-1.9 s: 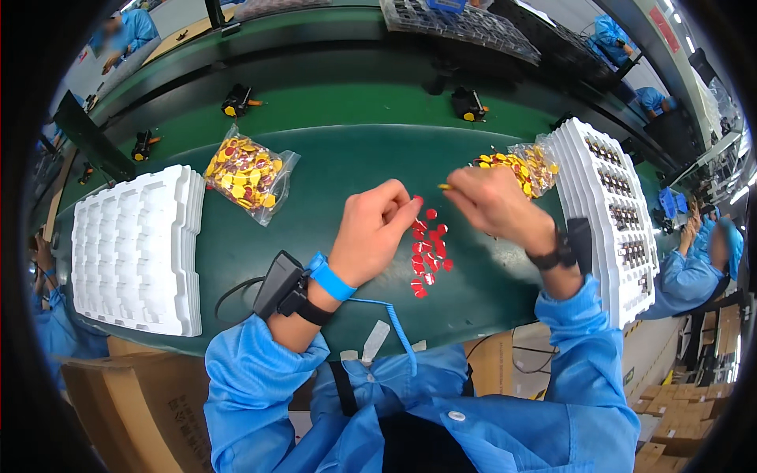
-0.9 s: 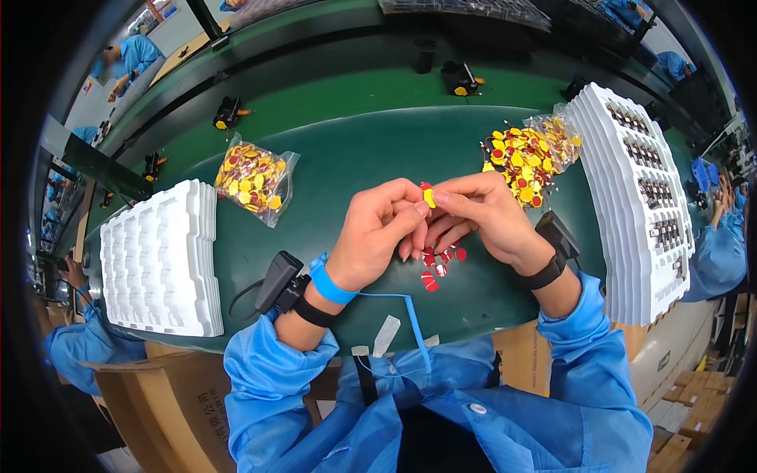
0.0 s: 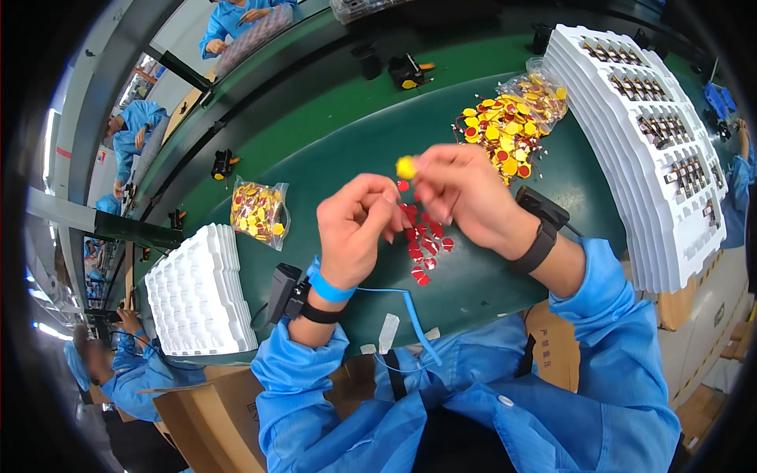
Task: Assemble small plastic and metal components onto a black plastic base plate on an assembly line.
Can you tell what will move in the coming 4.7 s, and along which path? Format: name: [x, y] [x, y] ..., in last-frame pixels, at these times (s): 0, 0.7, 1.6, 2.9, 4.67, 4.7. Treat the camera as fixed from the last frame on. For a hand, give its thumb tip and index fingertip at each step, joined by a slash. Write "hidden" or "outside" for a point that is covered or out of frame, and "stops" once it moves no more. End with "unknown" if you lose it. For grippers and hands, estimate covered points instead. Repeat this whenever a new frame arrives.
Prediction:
yellow disc with wires: [406, 167] [419, 151] [453, 113] [405, 226] [407, 216] [403, 220]
black plastic housing: [367, 61] [367, 61] [367, 61] [380, 212] [413, 189] [413, 193]
left hand: [389, 193]/[397, 191] [412, 159]/[418, 167] [319, 74]/[318, 105] [412, 242]/[404, 214] [345, 198]/[379, 204] [332, 191]/[375, 203]
right hand: [421, 163]/[421, 181] [431, 143]/[435, 164] [466, 110]/[468, 130] [413, 222]/[419, 222] [420, 225]/[413, 154] [419, 225]/[412, 151]

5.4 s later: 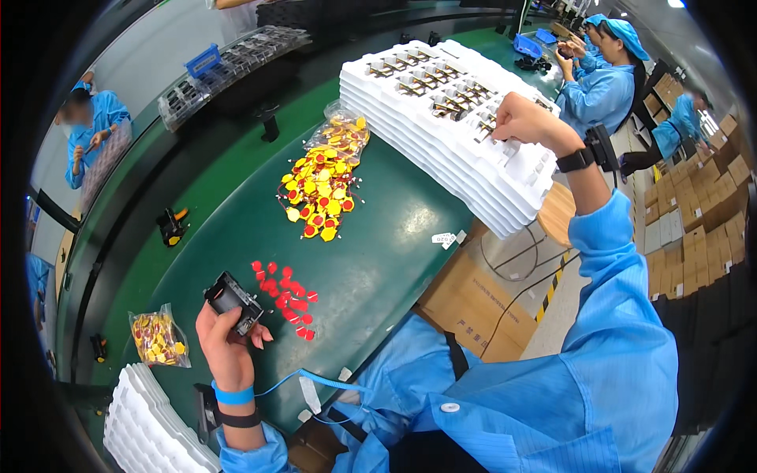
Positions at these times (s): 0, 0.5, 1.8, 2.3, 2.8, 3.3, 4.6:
black plastic housing: [233, 303] [227, 314] [231, 314] [234, 313] [241, 313] [237, 286] [210, 173]
metal mechanism with ribbon cable: [487, 128] [493, 114] [238, 289] [241, 290] [246, 292] [240, 261] [216, 166]
left hand: [232, 309]/[237, 300] [227, 315]/[227, 297] [233, 300]/[230, 312] [235, 302]/[231, 313] [243, 305]/[238, 313] [239, 314]/[231, 310] [242, 301]/[252, 309]
right hand: [497, 136]/[505, 136] [490, 106]/[504, 107] [248, 300]/[263, 294] [250, 301]/[266, 298] [255, 304]/[271, 298] [250, 278]/[269, 274] [254, 239]/[246, 234]

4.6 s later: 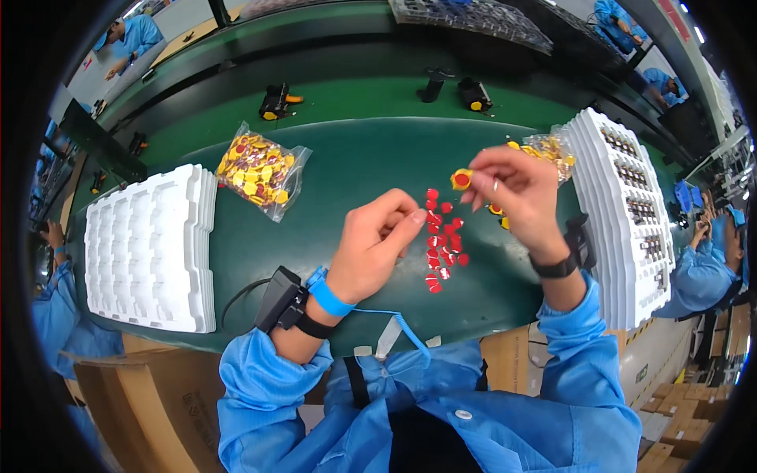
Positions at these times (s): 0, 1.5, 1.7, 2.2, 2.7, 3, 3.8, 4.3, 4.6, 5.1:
yellow disc with wires: [461, 180] [489, 159] [513, 140] [512, 141] [472, 170] [436, 214] [447, 218] [432, 210] hidden hidden
black plastic housing: [434, 85] [434, 85] [434, 85] [434, 85] [460, 166] [447, 191] [482, 194] [492, 189] [446, 206] [458, 213]
red adhesive backing: [461, 180] [429, 212] hidden hidden hidden hidden hidden hidden hidden hidden
left hand: [419, 213]/[416, 226] [421, 215]/[420, 217] [445, 212]/[442, 203] [403, 52]/[373, 74] [444, 195]/[434, 178] [441, 225]/[434, 213] [451, 217]/[449, 218] [389, 176]/[413, 184] [404, 202]/[412, 198] [418, 207]/[417, 209]
right hand: [476, 177]/[471, 167] [504, 164]/[494, 179] [530, 146]/[516, 151] [523, 147]/[514, 157] [484, 173]/[474, 180] [448, 217]/[447, 221] [454, 218]/[444, 167] [463, 221]/[471, 156] [498, 279]/[529, 231] [628, 211]/[634, 221]

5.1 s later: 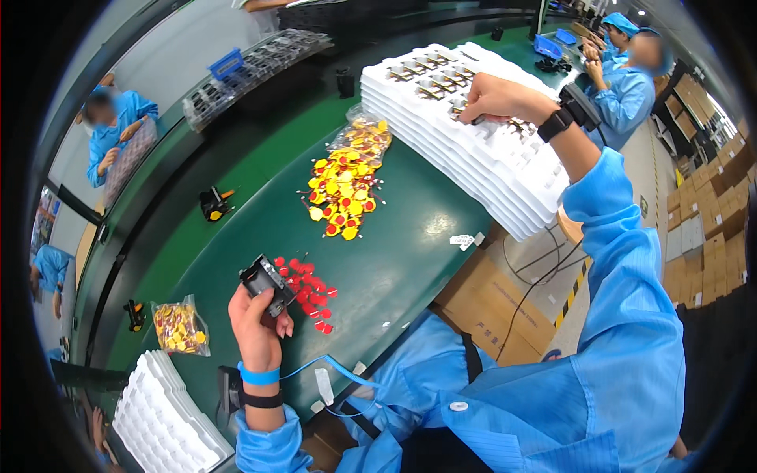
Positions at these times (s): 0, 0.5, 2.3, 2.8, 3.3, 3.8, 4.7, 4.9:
yellow disc with wires: hidden hidden hidden hidden hidden [232, 307] [201, 235] [228, 199]
black plastic housing: [267, 285] [251, 299] [240, 306] [227, 311] [229, 292] [218, 296] [188, 225] [218, 193]
metal mechanism with ribbon cable: [468, 116] [265, 298] [237, 292] [233, 294] [233, 286] [217, 295] [192, 218] [221, 184]
left hand: [265, 288]/[269, 288] [270, 281]/[271, 271] [263, 280]/[261, 291] [257, 291]/[256, 293] [250, 280]/[266, 279] [276, 284]/[232, 257] [215, 281]/[188, 267] [228, 280]/[219, 277]
right hand: [466, 118]/[481, 121] [355, 237]/[374, 244] [277, 281]/[296, 276] [275, 285]/[290, 283] [274, 267]/[295, 272] [281, 254]/[283, 273] [228, 187]/[241, 197] [233, 171]/[244, 169]

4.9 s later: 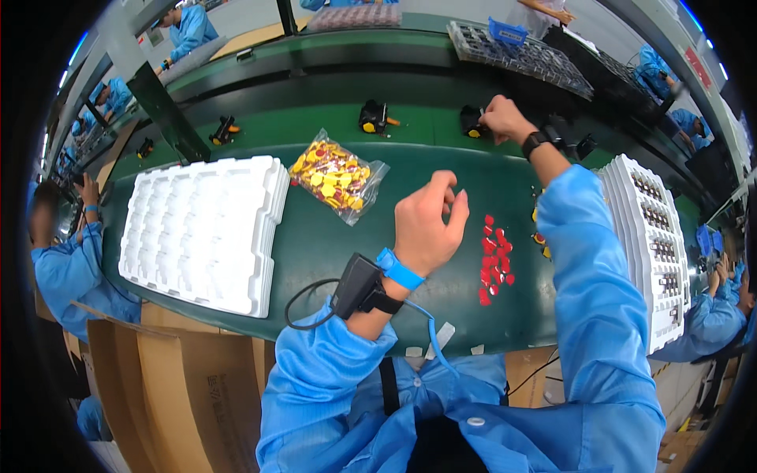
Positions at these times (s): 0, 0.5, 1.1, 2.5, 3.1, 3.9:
yellow disc with wires: hidden hidden [531, 212] [502, 232] [559, 186] [557, 182]
left hand: [460, 194]/[452, 183] [473, 209]/[467, 211] [475, 228]/[467, 231] [502, 243]/[501, 249] [495, 238]/[490, 238] [510, 138]/[484, 156]
right hand: [481, 116]/[488, 124] [517, 170]/[523, 180] [535, 218]/[541, 214] [513, 227]/[510, 251] [568, 188]/[563, 203] [564, 182]/[558, 197]

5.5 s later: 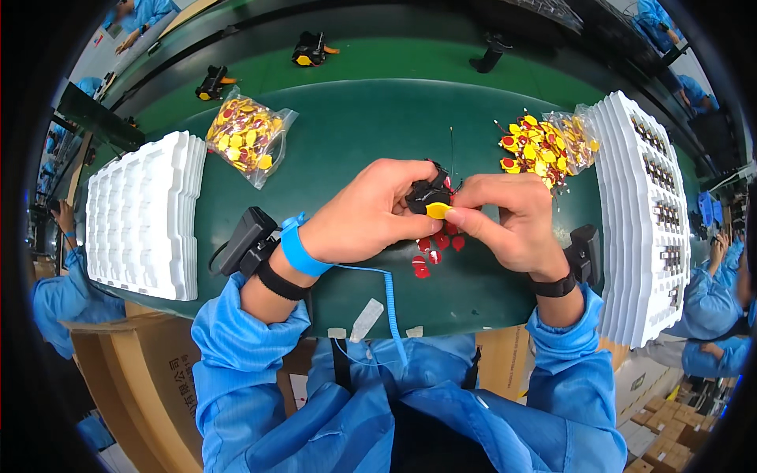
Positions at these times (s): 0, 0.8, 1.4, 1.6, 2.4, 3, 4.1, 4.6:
yellow disc with wires: [438, 210] [443, 221] [401, 216] [401, 194] hidden hidden hidden hidden
black plastic housing: [429, 192] [442, 196] [436, 198] [438, 180] [395, 175] [382, 172] [407, 180] [406, 182]
metal mechanism with ribbon cable: hidden hidden hidden hidden [668, 290] [682, 293] [437, 166] [434, 164]
left hand: [442, 230]/[446, 207] [442, 215]/[438, 223] [409, 200]/[407, 182] [400, 167]/[404, 167] [396, 172]/[407, 155] [375, 161]/[377, 156] [415, 169]/[394, 172] [413, 172]/[391, 172]
right hand: [453, 211]/[457, 208] [445, 215]/[434, 153] [422, 208]/[424, 171] [429, 202]/[434, 163] [667, 296]/[673, 297] [680, 285]/[680, 289] [433, 179]/[446, 191] [429, 179]/[436, 191]

